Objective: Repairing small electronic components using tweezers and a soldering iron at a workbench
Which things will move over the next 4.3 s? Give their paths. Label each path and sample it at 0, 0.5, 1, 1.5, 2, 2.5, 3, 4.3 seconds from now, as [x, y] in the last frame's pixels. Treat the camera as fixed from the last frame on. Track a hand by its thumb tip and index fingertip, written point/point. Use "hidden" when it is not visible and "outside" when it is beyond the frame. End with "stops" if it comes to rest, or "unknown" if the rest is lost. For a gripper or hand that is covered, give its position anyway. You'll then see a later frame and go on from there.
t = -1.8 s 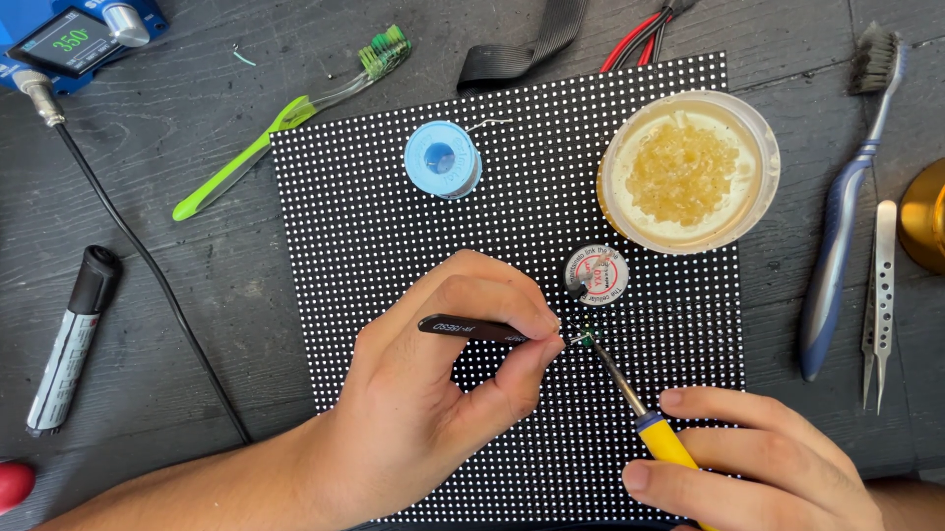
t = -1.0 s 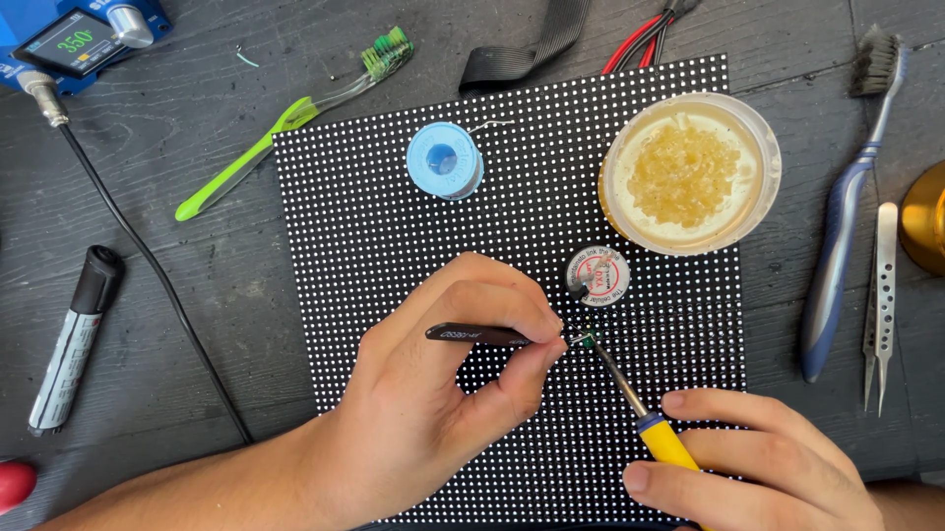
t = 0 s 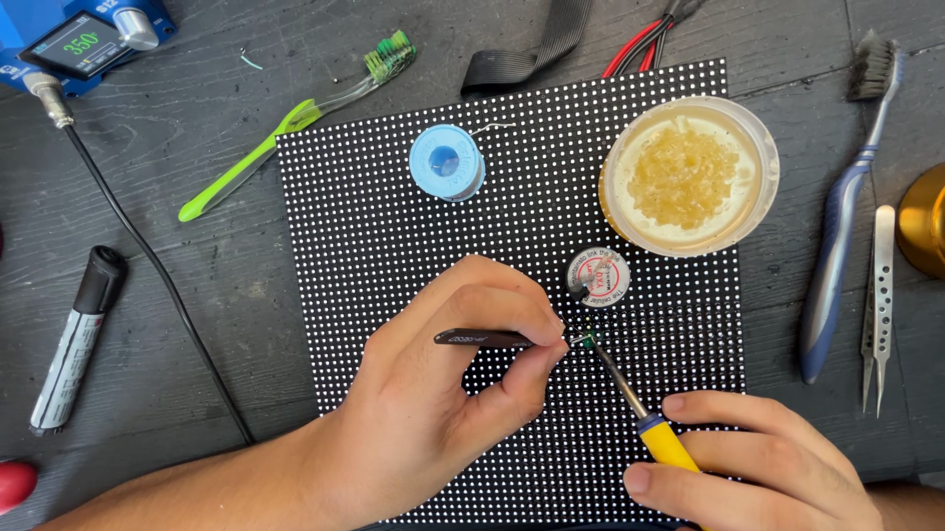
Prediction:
yellow and blue soldering iron: [667, 447] [689, 452] [707, 449] stops
right hand: [686, 528]/[649, 476] [697, 526]/[664, 479] outside/[693, 477] [729, 528]/[695, 475] [713, 515]/[690, 467] [715, 518]/[696, 464] [719, 514]/[697, 465] [715, 510]/[691, 464]

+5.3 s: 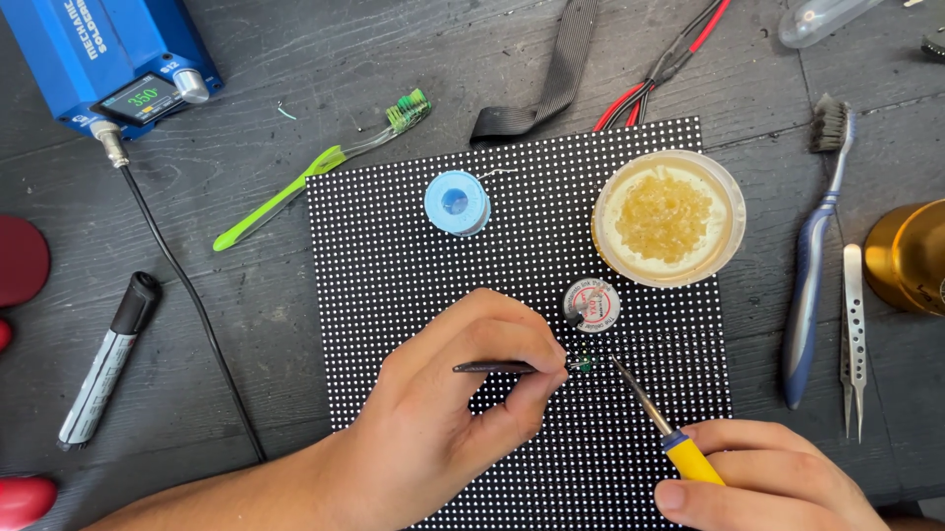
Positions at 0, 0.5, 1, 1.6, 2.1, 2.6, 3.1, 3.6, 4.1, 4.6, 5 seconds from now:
black tweezers: [511, 367] [511, 368] [511, 371] [482, 347] [534, 393] [538, 410] [529, 404] [523, 395] [508, 365] [507, 357] [525, 378]
yellow and blue soldering iron: [692, 465] [693, 464] [692, 464] [782, 502] outside outside hidden outside outside outside outside
left hand: [551, 371]/[551, 365] [552, 373]/[555, 366] [552, 377]/[553, 369] [529, 367]/[531, 345] [584, 403]/[575, 398] [589, 422]/[577, 412] [579, 412]/[572, 412] [579, 399]/[565, 409] [568, 370]/[548, 378] [565, 363]/[546, 369] [576, 385]/[561, 395]
right hand: [703, 530]/[679, 484] [704, 530]/[680, 484] [703, 530]/[678, 485] outside outside outside unknown

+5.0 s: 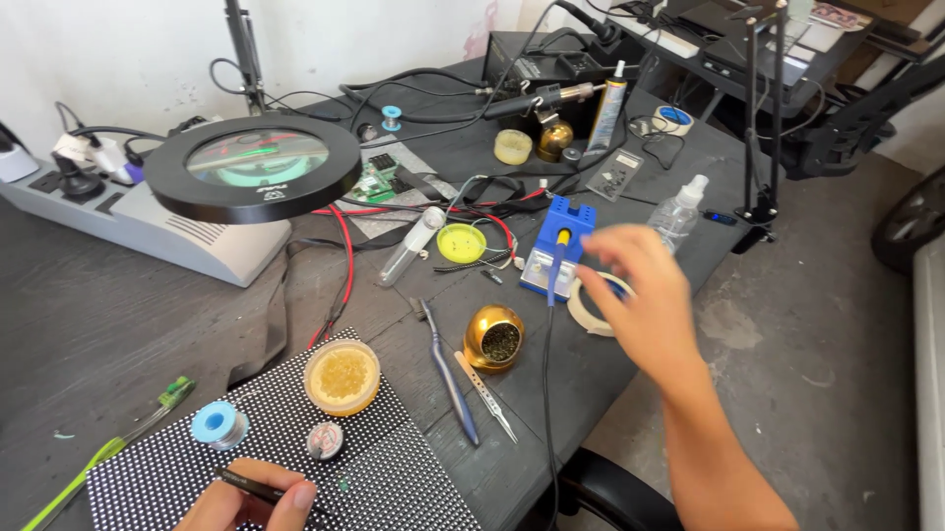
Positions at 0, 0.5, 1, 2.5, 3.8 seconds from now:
black tweezers: [270, 494] [249, 485] [208, 486] [60, 424] [254, 480]
left hand: [304, 480]/[301, 496] [281, 484]/[283, 484] [244, 470]/[253, 445] [74, 432]/[84, 426] [275, 486]/[274, 466]
right hand: [584, 274]/[585, 256] [452, 498]/[446, 481] [421, 473]/[412, 442] [423, 510]/[409, 476] [418, 528]/[408, 498]

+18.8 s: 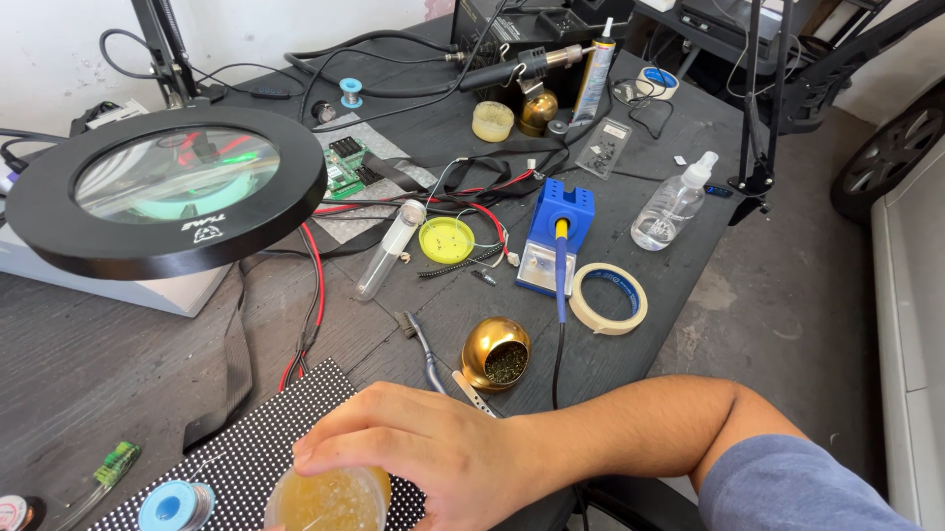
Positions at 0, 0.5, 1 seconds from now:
clear plastic tub of yellow flux: [331, 500] [323, 510] outside
right hand: outside/[310, 465] outside/[303, 476] outside/[272, 493]

